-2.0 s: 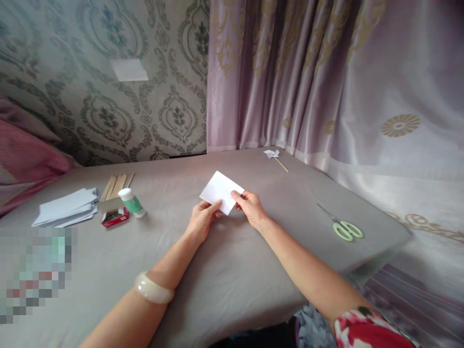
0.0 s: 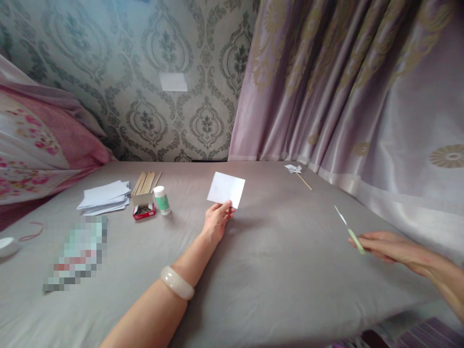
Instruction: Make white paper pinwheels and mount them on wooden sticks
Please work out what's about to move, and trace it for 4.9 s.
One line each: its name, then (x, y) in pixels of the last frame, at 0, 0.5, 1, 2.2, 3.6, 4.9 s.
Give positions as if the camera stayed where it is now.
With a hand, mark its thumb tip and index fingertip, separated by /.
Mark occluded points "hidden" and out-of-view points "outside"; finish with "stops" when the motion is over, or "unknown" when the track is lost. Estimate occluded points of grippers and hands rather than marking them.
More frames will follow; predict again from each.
white paper square: (226, 189) (223, 181) (232, 177) (237, 179) (236, 181) (240, 183)
green-handled scissors: (350, 232) (256, 196) (251, 220) (250, 219) stops
left hand: (234, 201)/(229, 206) (231, 194)/(225, 199) (239, 188)/(233, 194) (242, 193)/(239, 196) (242, 194)/(239, 198) (246, 197)/(242, 202)
right hand: (344, 239)/(362, 250) (247, 204)/(255, 209) (241, 224)/(255, 234) stops

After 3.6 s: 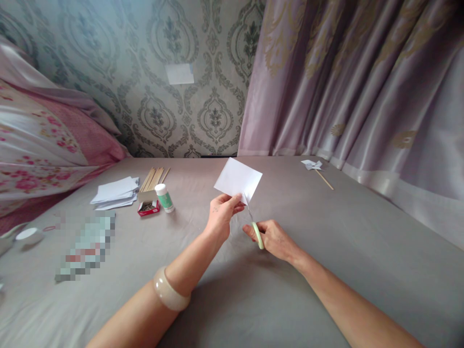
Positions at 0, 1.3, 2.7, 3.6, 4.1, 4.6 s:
white paper square: (239, 180) (243, 182) (229, 177) (250, 207) (256, 196) (259, 193)
green-handled scissors: (254, 222) (255, 218) (257, 220) (277, 200) (285, 198) (288, 196)
left hand: (245, 195)/(242, 199) (249, 198)/(245, 203) (234, 190)/(229, 195) (237, 209)/(234, 210) (237, 193)/(240, 199) (255, 209)/(251, 214)
right hand: (242, 230)/(260, 241) (243, 225)/(261, 237) (245, 224)/(259, 236) (262, 211)/(268, 216) (269, 204)/(279, 212) (271, 201)/(280, 212)

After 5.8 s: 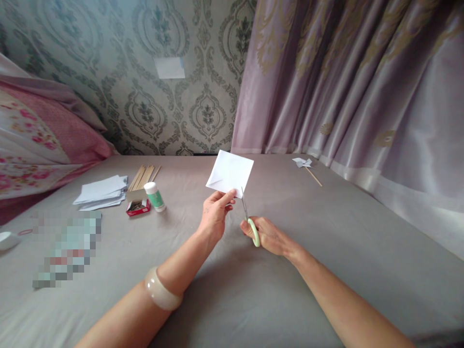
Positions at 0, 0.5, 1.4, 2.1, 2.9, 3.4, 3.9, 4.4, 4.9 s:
white paper square: (230, 173) (231, 173) (231, 173) (231, 173) (241, 180) (239, 181) (240, 180) (240, 180) (231, 172)
left hand: (237, 191)/(232, 199) (238, 192)/(233, 199) (239, 193)/(234, 201) (239, 192)/(234, 200) (248, 199)/(242, 207) (246, 198)/(241, 206) (246, 198)/(240, 206) (246, 197)/(239, 206) (236, 192)/(230, 196)

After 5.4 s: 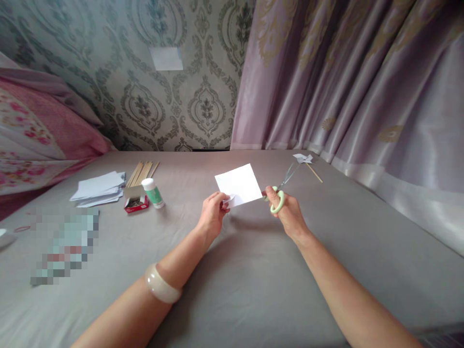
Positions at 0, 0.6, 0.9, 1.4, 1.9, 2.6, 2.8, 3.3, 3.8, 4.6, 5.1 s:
white paper square: (239, 185) (241, 194) (242, 197) (246, 187) (234, 180) (231, 171) (233, 171) (233, 171) (233, 171) (231, 171) (243, 176)
green-handled scissors: (281, 188) (274, 191) (273, 192) (277, 191) (266, 194) (248, 216) (247, 215) (248, 214) (248, 213) (248, 213) (253, 211)
left hand: (229, 198)/(225, 201) (233, 199)/(233, 199) (234, 198)/(233, 199) (242, 198)/(240, 200) (242, 198)/(239, 200) (240, 190)/(236, 193) (242, 191)/(237, 194) (242, 191)/(238, 194) (241, 191)/(237, 196) (241, 189)/(236, 195) (249, 196)/(245, 201)
right hand: (266, 188)/(266, 203) (257, 199)/(261, 203) (257, 202)/(260, 205) (259, 197)/(262, 201) (251, 200)/(259, 213) (240, 219)/(251, 234) (239, 219)/(251, 234) (238, 220)/(253, 233) (236, 221)/(254, 233) (237, 221)/(255, 231) (240, 217)/(252, 228)

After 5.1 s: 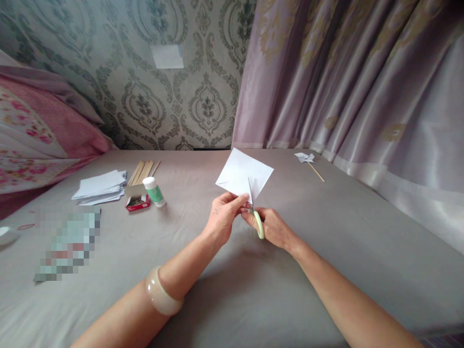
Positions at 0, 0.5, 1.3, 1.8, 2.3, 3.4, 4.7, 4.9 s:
white paper square: (244, 175) (244, 175) (242, 176) (242, 176) (225, 165) (247, 193) (233, 170) (232, 168)
green-handled scissors: (254, 210) (254, 209) (253, 208) (254, 208) (249, 215) (279, 187) (260, 202) (252, 210)
left hand: (251, 195)/(246, 200) (251, 195)/(247, 200) (250, 195)/(246, 200) (250, 195)/(245, 200) (233, 182)/(230, 186) (239, 199)/(239, 200) (236, 188)/(231, 195) (237, 187)/(231, 194)
right hand: (241, 216)/(253, 227) (241, 215)/(256, 228) (241, 214)/(257, 228) (240, 214)/(257, 227) (237, 222)/(252, 232) (262, 196)/(265, 200) (248, 204)/(260, 221) (243, 214)/(256, 228)

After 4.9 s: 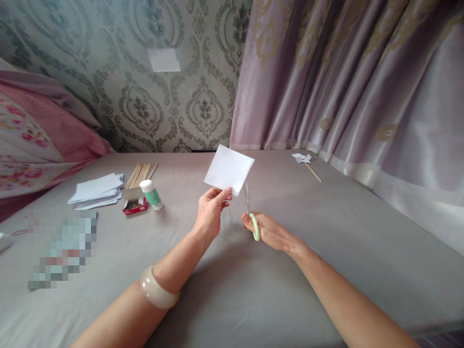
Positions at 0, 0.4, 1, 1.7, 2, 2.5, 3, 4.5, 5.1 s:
white paper square: (229, 170) (231, 171) (232, 172) (232, 172) (231, 171) (230, 172) (240, 179) (232, 185) (222, 183)
green-handled scissors: (249, 212) (247, 215) (247, 215) (247, 214) (247, 214) (246, 214) (250, 210) (244, 212) (281, 220)
left hand: (234, 189)/(228, 196) (237, 189)/(231, 195) (238, 191)/(233, 195) (238, 191)/(233, 196) (238, 191)/(233, 195) (238, 191)/(233, 194) (246, 198)/(242, 200) (231, 198)/(228, 203) (216, 195)/(214, 201)
right hand: (240, 216)/(254, 230) (236, 223)/(253, 234) (236, 222)/(254, 232) (235, 222)/(252, 233) (234, 222)/(252, 233) (234, 222)/(253, 232) (237, 218)/(249, 230) (233, 217)/(246, 232) (272, 231)/(292, 245)

